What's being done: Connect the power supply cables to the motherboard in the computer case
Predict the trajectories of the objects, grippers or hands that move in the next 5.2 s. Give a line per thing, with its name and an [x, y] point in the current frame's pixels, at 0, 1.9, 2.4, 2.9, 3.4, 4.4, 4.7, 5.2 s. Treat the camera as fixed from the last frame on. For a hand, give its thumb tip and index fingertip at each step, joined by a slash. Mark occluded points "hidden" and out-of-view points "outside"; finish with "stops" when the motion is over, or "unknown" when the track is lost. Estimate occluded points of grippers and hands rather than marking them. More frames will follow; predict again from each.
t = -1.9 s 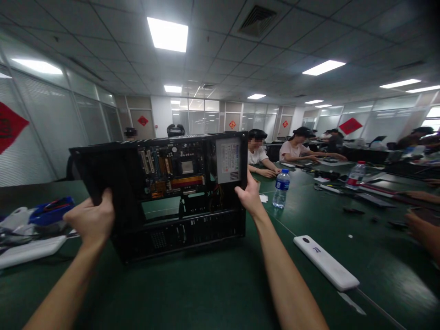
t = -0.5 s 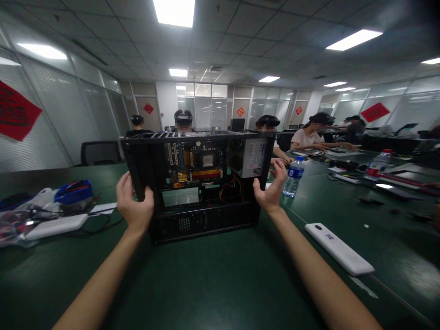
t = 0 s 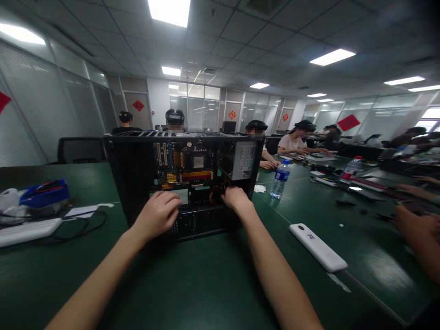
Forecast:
bundle of multicolored power supply cables: [220, 192] [212, 185] [202, 182] [203, 177] [195, 175] [190, 194] [187, 179] [185, 176]
left hand: [176, 207]/[181, 206] [209, 187]/[209, 188] [207, 184]/[202, 178] [206, 192]/[200, 178] [199, 183]/[194, 174] [198, 189]/[199, 184] [191, 176]/[191, 174] [193, 189]/[193, 170]
right hand: [222, 195]/[225, 195] [202, 198]/[201, 199] [204, 186]/[198, 185] [216, 170]/[202, 165] [197, 189]/[179, 196] unknown

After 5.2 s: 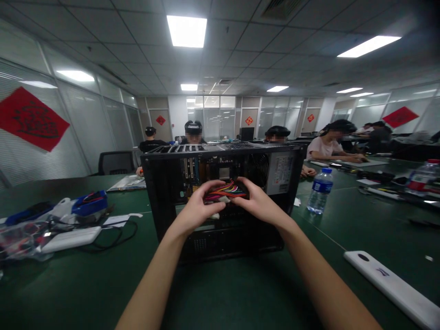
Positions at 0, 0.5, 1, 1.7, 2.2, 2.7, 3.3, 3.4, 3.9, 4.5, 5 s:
bundle of multicolored power supply cables: [224, 193] [223, 187] [229, 187] [218, 187] [231, 187] [240, 195] [231, 198] [232, 198] [234, 199] [229, 197] [215, 193]
left hand: [226, 204]/[224, 183] [207, 198]/[211, 182] [209, 196]/[211, 195] [202, 190]/[199, 187] [213, 181]/[208, 173] [245, 204]/[234, 186] [242, 206]/[235, 189] [247, 210]/[238, 187] [238, 200]/[233, 191] [228, 192]/[225, 189] [207, 180]/[207, 176]
right hand: [229, 197]/[230, 180] [237, 201]/[234, 190] [265, 178]/[250, 190] [239, 178]/[241, 182] [254, 174]/[253, 173] [258, 178]/[248, 181] [241, 190]/[237, 188] [245, 190]/[240, 189] [272, 177]/[262, 182] [227, 206]/[222, 182] [225, 197]/[225, 190]

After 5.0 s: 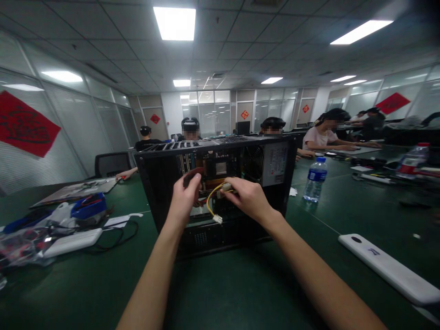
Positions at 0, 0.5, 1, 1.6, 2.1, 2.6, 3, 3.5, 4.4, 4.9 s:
bundle of multicolored power supply cables: [212, 188] [209, 192] [213, 194] [209, 195] [224, 195] [256, 187] [240, 198] [240, 196] [244, 197] [241, 195]
left hand: [203, 175]/[204, 172] [194, 169]/[194, 167] [198, 168]/[201, 165] [199, 179]/[199, 170] [228, 183]/[223, 169] [256, 207]/[256, 183] [236, 196]/[235, 173] [232, 191]/[230, 184] [243, 202]/[246, 185] [239, 198]/[240, 177]
right hand: [222, 192]/[222, 185] [231, 199]/[230, 192] [214, 210]/[213, 205] [235, 207]/[240, 203] [207, 215]/[198, 187] [248, 185]/[235, 171] [234, 198]/[230, 181] [249, 192]/[245, 181] [250, 196]/[244, 187] [244, 189]/[238, 181]

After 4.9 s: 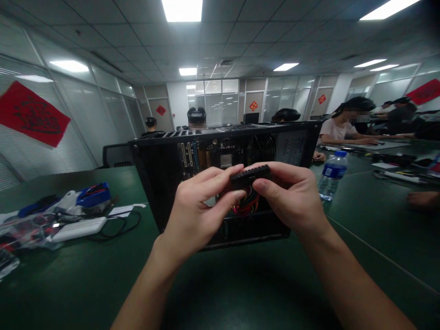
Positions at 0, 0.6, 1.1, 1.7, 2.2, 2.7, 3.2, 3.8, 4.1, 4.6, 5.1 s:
bundle of multicolored power supply cables: [247, 191] [242, 190] [240, 187] [239, 189] [244, 197] [244, 198] [240, 196] [244, 193] [246, 194] [245, 192] [234, 196]
left hand: [245, 195]/[247, 170] [232, 190]/[240, 172] [227, 190]/[231, 176] [229, 190]/[237, 174] [237, 197]/[241, 174] [235, 202]/[242, 177] [234, 195]/[242, 172] [238, 194]/[240, 165] [241, 191]/[247, 202] [239, 191]/[236, 209] [228, 195]/[226, 207]
right hand: [252, 184]/[245, 174] [242, 180]/[240, 170] [237, 180]/[234, 171] [239, 188]/[232, 172] [243, 195]/[241, 178] [242, 198]/[241, 181] [241, 188]/[238, 174] [243, 186]/[242, 172] [243, 182]/[243, 170] [243, 183]/[242, 172] [233, 188]/[234, 181]

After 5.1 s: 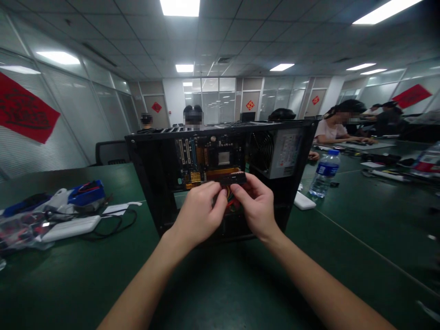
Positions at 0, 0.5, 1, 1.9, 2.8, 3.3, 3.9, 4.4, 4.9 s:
bundle of multicolored power supply cables: [233, 192] [231, 189] [243, 192] [227, 196] stops
left hand: [226, 191]/[225, 203] [224, 188]/[223, 200] [228, 191]/[234, 192] [222, 192]/[220, 197] stops
right hand: [232, 183]/[232, 178] [234, 180]/[232, 177] [257, 183]/[248, 180] [231, 188]/[237, 195] stops

